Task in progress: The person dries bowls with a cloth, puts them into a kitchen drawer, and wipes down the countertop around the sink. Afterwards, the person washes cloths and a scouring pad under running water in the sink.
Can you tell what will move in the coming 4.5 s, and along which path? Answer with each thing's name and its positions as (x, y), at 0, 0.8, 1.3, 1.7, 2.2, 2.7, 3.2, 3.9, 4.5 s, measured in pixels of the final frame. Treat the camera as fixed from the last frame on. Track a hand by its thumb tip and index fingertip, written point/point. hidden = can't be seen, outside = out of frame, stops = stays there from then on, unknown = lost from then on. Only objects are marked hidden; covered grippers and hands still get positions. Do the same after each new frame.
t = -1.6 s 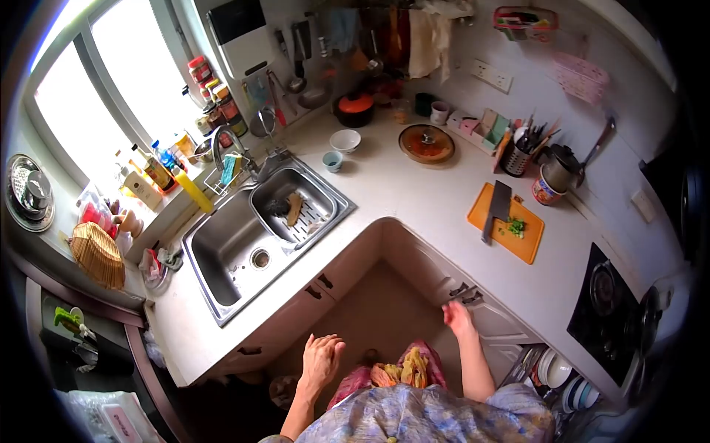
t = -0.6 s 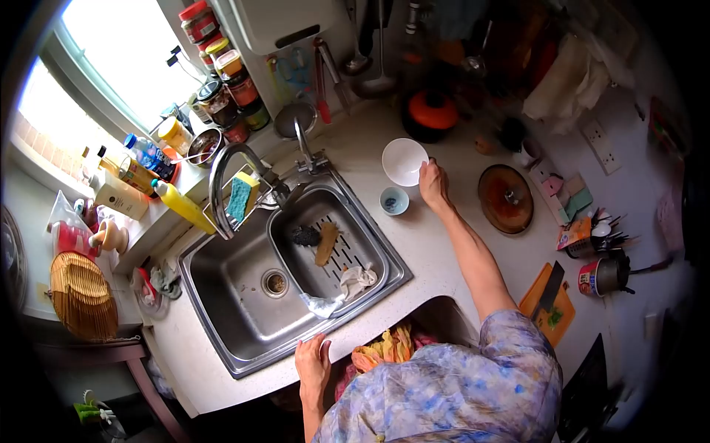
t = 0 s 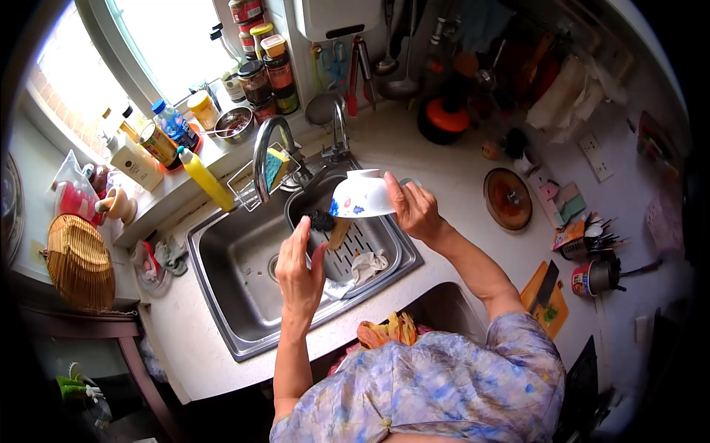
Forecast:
white bowl with blue flowers: (362, 195) (373, 187) (396, 223) (415, 313) (397, 439) outside outside hidden hidden
left hand: (320, 242)/(304, 218) (270, 331)/(266, 324) (306, 369)/(302, 361) (378, 403)/(367, 386) outside/(391, 438) outside outside outside outside
right hand: (396, 192)/(393, 170) (387, 195)/(381, 203) (411, 238)/(405, 242) (439, 320)/(441, 323) outside outside outside (525, 430)/(523, 429) (523, 434)/(517, 436)

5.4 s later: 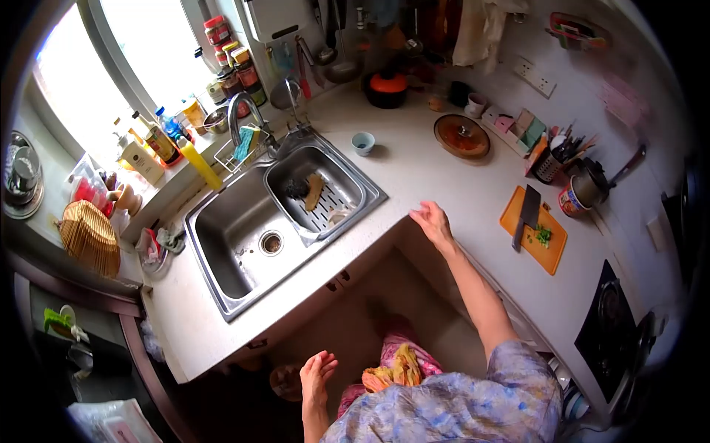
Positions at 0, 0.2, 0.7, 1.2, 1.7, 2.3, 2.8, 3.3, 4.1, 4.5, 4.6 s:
small light blue cup: (363, 143) (363, 143) (356, 141) (310, 130) (271, 95) (349, 113) (342, 110) stops
left hand: (318, 356)/(326, 354) (306, 322)/(313, 321) (297, 288)/(304, 288) (273, 295)/(279, 292) (248, 307)/(256, 305) (283, 248)/(289, 249) (287, 242)/(293, 243) (293, 247)/(299, 250) (386, 328)/(391, 330) (511, 417)/(505, 415) (521, 425)/(515, 423)
right hand: (412, 213)/(421, 203) (373, 169)/(398, 146) (352, 152)/(361, 128) (314, 142)/(299, 135) (268, 116)/(274, 80) (343, 125)/(354, 107) (339, 119)/(346, 104) (370, 157)/(376, 148) (461, 356)/(464, 354) (510, 442)/(513, 442) outside

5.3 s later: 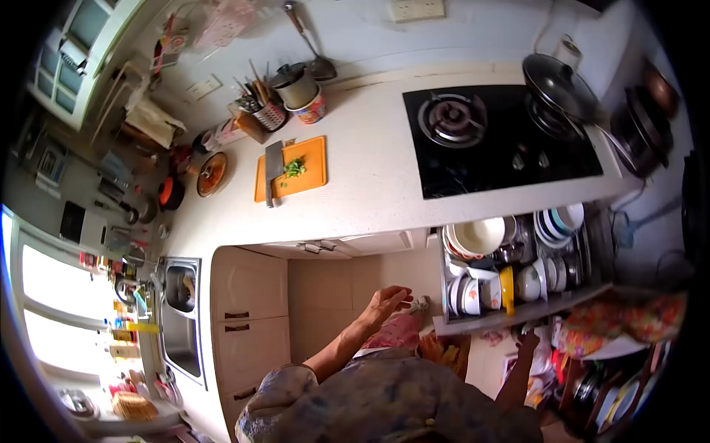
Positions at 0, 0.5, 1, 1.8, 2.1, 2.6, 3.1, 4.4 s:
pull-out dish rack drawer: (516, 271) (516, 271) (514, 279) (516, 243) (505, 230) (505, 230) hidden hidden
left hand: (405, 291)/(410, 292) (440, 271)/(441, 275) (442, 260)/(444, 262) (441, 278)/(444, 279) (404, 301)/(411, 299) (268, 360)/(274, 355) (234, 371)/(240, 366) (229, 420)/(234, 415)
right hand: (532, 323)/(525, 332) (529, 301)/(523, 307) (538, 287)/(533, 291) (532, 240)/(529, 240) (519, 251)/(515, 255) (400, 287)/(400, 291) (250, 292)/(256, 292) (167, 383)/(160, 375)

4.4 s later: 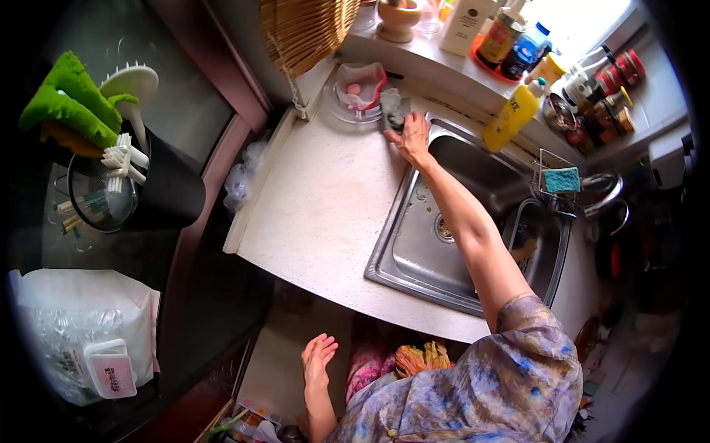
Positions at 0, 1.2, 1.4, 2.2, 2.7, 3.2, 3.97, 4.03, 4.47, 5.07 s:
grey-green cleaning cloth: (394, 109) (408, 115) (334, 156) (404, 128) (273, 244) (348, 215) (533, 344) (543, 340) (525, 331) (445, 298)
left hand: (318, 340)/(324, 335) (315, 321)/(322, 319) (321, 313)/(328, 312) (308, 316)/(316, 314) (304, 325)/(310, 321) (322, 337)/(327, 332) (429, 365)/(428, 359) (432, 366)/(431, 361) (430, 367)/(428, 361) (388, 357)/(389, 353)
right hand: (388, 130)/(407, 116) (396, 126)/(405, 110) (340, 183)/(326, 162) (381, 143)/(383, 125) (274, 276)/(259, 264) (335, 245)/(336, 224) (519, 353)/(523, 341) (529, 353)/(534, 341) (519, 335)/(522, 328) (435, 305)/(435, 295)

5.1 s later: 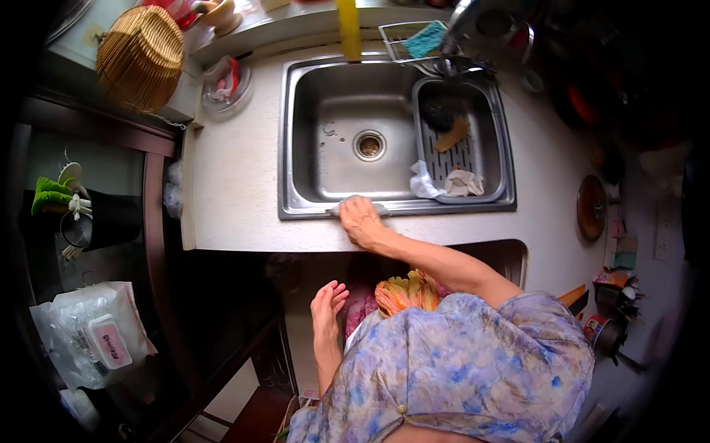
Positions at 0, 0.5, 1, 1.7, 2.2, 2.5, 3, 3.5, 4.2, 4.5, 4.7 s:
grey-green cleaning cloth: (357, 209) (286, 102) (279, 157) (414, 74) (414, 56) (414, 46) (296, 53) (397, 46) (406, 50) (421, 47) (422, 46)
yellow dish soap bottle: (348, 28) (348, 28) (348, 28) (348, 28) (346, 10) (309, 39) (237, 147) (233, 161) (270, 49) (298, 27) (303, 20)
left hand: (328, 287)/(335, 283) (272, 279)/(280, 275) (242, 256)/(252, 252) (287, 150)/(291, 148) (368, 19)/(333, 14) (327, 36)/(318, 31) (256, 137)/(232, 134) (250, 154)/(230, 151) (289, 47)/(279, 41) (316, 27)/(305, 27) (321, 21)/(294, 20)
right hand: (350, 219)/(347, 210) (288, 105)/(288, 104) (278, 186)/(278, 164) (405, 72)/(414, 65) (417, 64)/(405, 49) (404, 61)/(409, 46) (282, 65)/(282, 51) (390, 56)/(386, 45) (399, 61)/(400, 48) (413, 65)/(416, 56) (411, 61)/(413, 55)

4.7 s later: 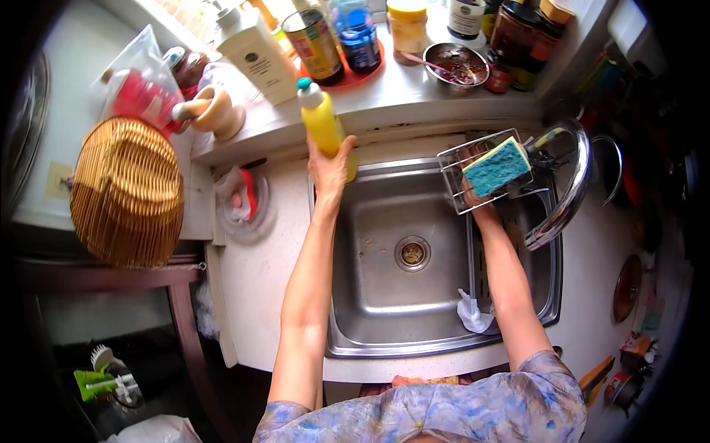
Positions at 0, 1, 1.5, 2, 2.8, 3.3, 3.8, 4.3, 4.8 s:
grey-green cleaning cloth: (475, 144) (384, 285) (386, 323) (379, 315) (318, 273) stops
off-white dishcloth: (516, 297) (516, 297) (516, 297) (509, 300) (497, 292) (504, 295) (430, 253) (453, 235) (462, 246)
chrome faucet lever: hidden hidden (512, 185) (512, 185) (512, 185) (512, 185) (512, 185) (518, 188) (530, 189)
left hand: (351, 137)/(314, 127) (308, 347)/(310, 325) (364, 358)/(363, 352) (380, 350)/(373, 344) (318, 316)/(314, 309) (503, 319)/(494, 294) (443, 261)/(445, 252) (470, 239)/(476, 226) (483, 245)/(487, 231)
right hand: (463, 168)/(465, 159) (408, 290)/(374, 284) (418, 348)/(408, 333) (535, 302)/(537, 294) (518, 304)/(519, 296) (539, 308)/(535, 303) (550, 204)/(553, 186) (546, 200)/(540, 198) (533, 224)/(538, 206)

